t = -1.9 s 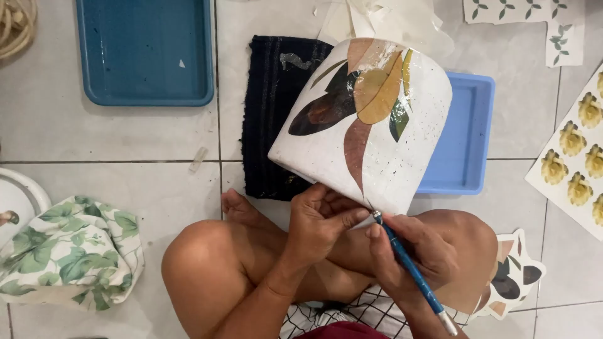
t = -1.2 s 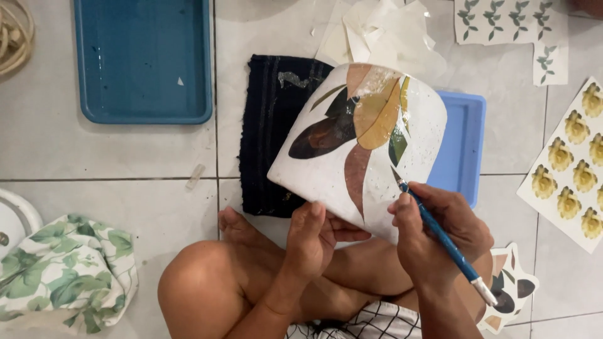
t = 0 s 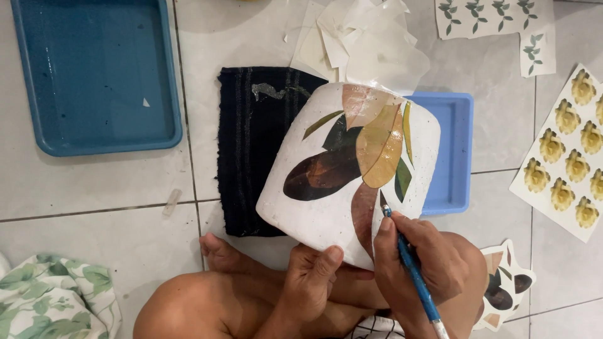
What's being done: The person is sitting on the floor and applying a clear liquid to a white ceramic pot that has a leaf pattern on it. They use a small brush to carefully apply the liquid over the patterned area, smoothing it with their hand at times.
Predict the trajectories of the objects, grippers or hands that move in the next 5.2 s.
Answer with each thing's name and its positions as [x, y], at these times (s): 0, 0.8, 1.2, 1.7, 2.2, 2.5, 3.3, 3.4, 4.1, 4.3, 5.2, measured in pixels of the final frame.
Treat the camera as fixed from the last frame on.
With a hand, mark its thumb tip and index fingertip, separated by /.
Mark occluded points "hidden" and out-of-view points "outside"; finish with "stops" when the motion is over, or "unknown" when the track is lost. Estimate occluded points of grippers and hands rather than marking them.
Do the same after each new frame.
blue-handled craft knife: [415, 271] [408, 273] [405, 274] [406, 282] [404, 292] [404, 298] [401, 312] [400, 312] [402, 318] [402, 319] [402, 327]
left hand: [338, 248]/[361, 247] [339, 247]/[362, 242] [339, 246]/[361, 238] [338, 246]/[359, 239] [338, 244]/[361, 244] [337, 244]/[357, 243] [335, 243]/[353, 239] [335, 243]/[355, 239] [337, 244]/[361, 235] [337, 244]/[361, 232] [336, 241]/[358, 236]
right hand: [390, 219]/[395, 226] [388, 217]/[391, 225] [385, 218]/[389, 227] [386, 225]/[389, 235] [383, 237]/[386, 247] [382, 242]/[387, 250] [379, 260]/[386, 256] [379, 262]/[386, 260] [382, 270]/[389, 266] [383, 272]/[395, 267] [383, 286]/[391, 277]

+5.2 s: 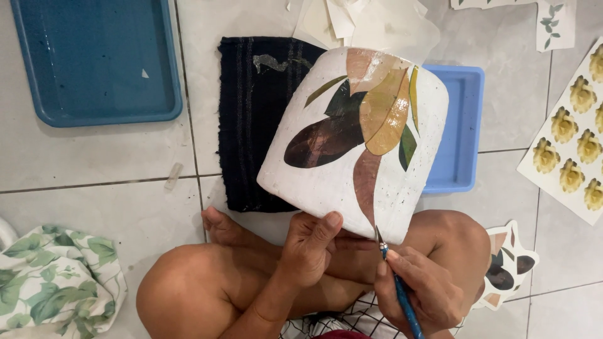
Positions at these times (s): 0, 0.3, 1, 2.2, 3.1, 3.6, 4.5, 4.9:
blue-handled craft knife: [403, 298] [404, 299] [395, 301] [384, 292] [430, 306] [430, 305] [424, 306] [424, 301]
left hand: [338, 213]/[361, 210] [338, 214]/[325, 244] [343, 215]/[370, 216] [343, 213]/[366, 206] [336, 211]/[361, 216] [337, 212]/[362, 213] [372, 221]/[362, 229] [371, 221]/[364, 227]
right hand: [385, 258]/[393, 249] [384, 261]/[392, 252] [381, 271]/[390, 263] [375, 269]/[387, 269] [404, 264]/[404, 256] [406, 265]/[407, 255] [396, 264]/[400, 256] [393, 259]/[399, 250]

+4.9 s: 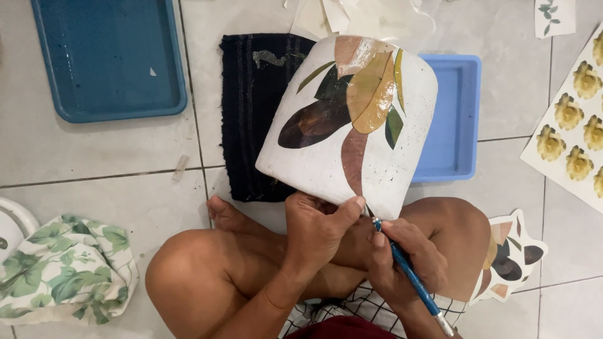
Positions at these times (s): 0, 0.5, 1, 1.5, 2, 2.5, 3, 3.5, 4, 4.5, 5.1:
blue-handled craft knife: [411, 272] [408, 282] [418, 275] [421, 270] [431, 264] [427, 252] [432, 246] [430, 241] [426, 250] [422, 249] [430, 236]
left hand: [360, 199]/[354, 205] [362, 197]/[353, 194] [343, 192]/[354, 188] [338, 190]/[354, 193] [335, 190]/[353, 190] [334, 190]/[355, 194] [332, 191]/[353, 190] [329, 190]/[351, 187] stops
right hand: [382, 234]/[387, 226] [385, 242]/[384, 239] [388, 232]/[390, 227] [393, 231]/[394, 226] [399, 224]/[402, 219] [396, 212]/[397, 209] [404, 205]/[403, 201] [401, 202]/[403, 199] [397, 210]/[401, 205] [394, 213]/[398, 207] [402, 199]/[406, 194]

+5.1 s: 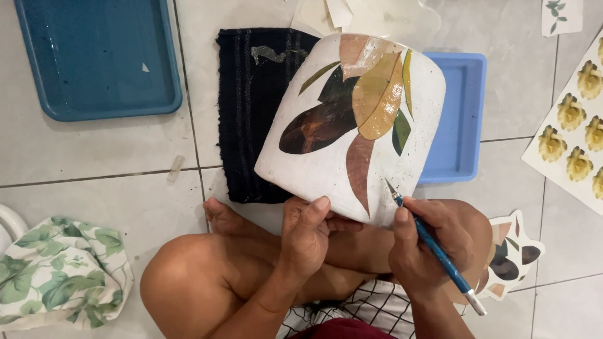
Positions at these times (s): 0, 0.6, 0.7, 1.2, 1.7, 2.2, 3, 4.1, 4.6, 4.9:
blue-handled craft knife: [435, 247] [506, 158] [504, 131] [479, 122] [477, 123] [477, 124] [479, 115] [479, 101] [479, 96] [482, 92]
left hand: [326, 199]/[349, 195] [323, 199]/[339, 182] [320, 197]/[338, 192] [306, 191]/[320, 164] [305, 191]/[315, 160] stops
right hand: [406, 208]/[411, 202] [441, 151]/[449, 136] [440, 138]/[440, 130] [420, 130]/[419, 131] [415, 130]/[418, 135] [413, 138]/[419, 137] [416, 134]/[425, 133] [423, 128]/[422, 121] [426, 123]/[423, 117] [426, 121]/[426, 117]

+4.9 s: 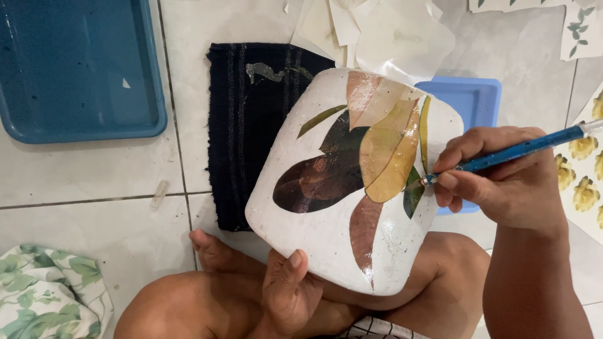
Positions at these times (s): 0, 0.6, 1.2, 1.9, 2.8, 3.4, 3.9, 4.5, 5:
blue-handled craft knife: [508, 153] [511, 149] [516, 272] [437, 270] [428, 276] [430, 284] [435, 288] [445, 287] [449, 283]
left hand: [298, 251]/[312, 207] [298, 249]/[309, 206] [296, 251]/[299, 202] [290, 250]/[285, 206] [291, 250]/[284, 203] [289, 251]/[286, 203] stops
right hand: [440, 177]/[439, 170] [441, 170]/[445, 164] [464, 235]/[476, 232] [420, 232]/[424, 234] [414, 228]/[421, 241] [416, 238]/[423, 249] [418, 242]/[423, 247] [417, 243]/[425, 240] [419, 248]/[427, 244]

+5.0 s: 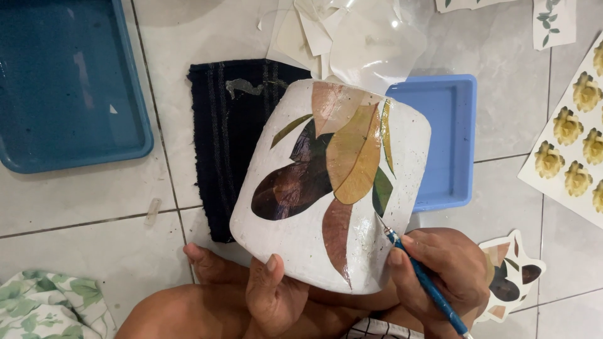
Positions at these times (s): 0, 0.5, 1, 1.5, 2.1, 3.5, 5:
white ceramic pot with leaf pattern: [331, 185] [331, 185] [331, 184] [333, 185] [331, 184] [331, 183] [345, 197]
blue-handled craft knife: [426, 282] [435, 279] [444, 276] [485, 292] [442, 267] [451, 256] [434, 270]
left hand: [274, 257]/[270, 211] [275, 257]/[273, 209] [277, 258]/[270, 215] [276, 256]/[274, 208] [277, 255]/[277, 208] [276, 255]/[279, 209] outside/[207, 304]
right hand: [396, 250]/[404, 244] [403, 248]/[409, 240] [408, 251]/[412, 237] [442, 260]/[449, 250] [397, 240]/[405, 228] [403, 227]/[409, 218] [398, 249]/[402, 242]

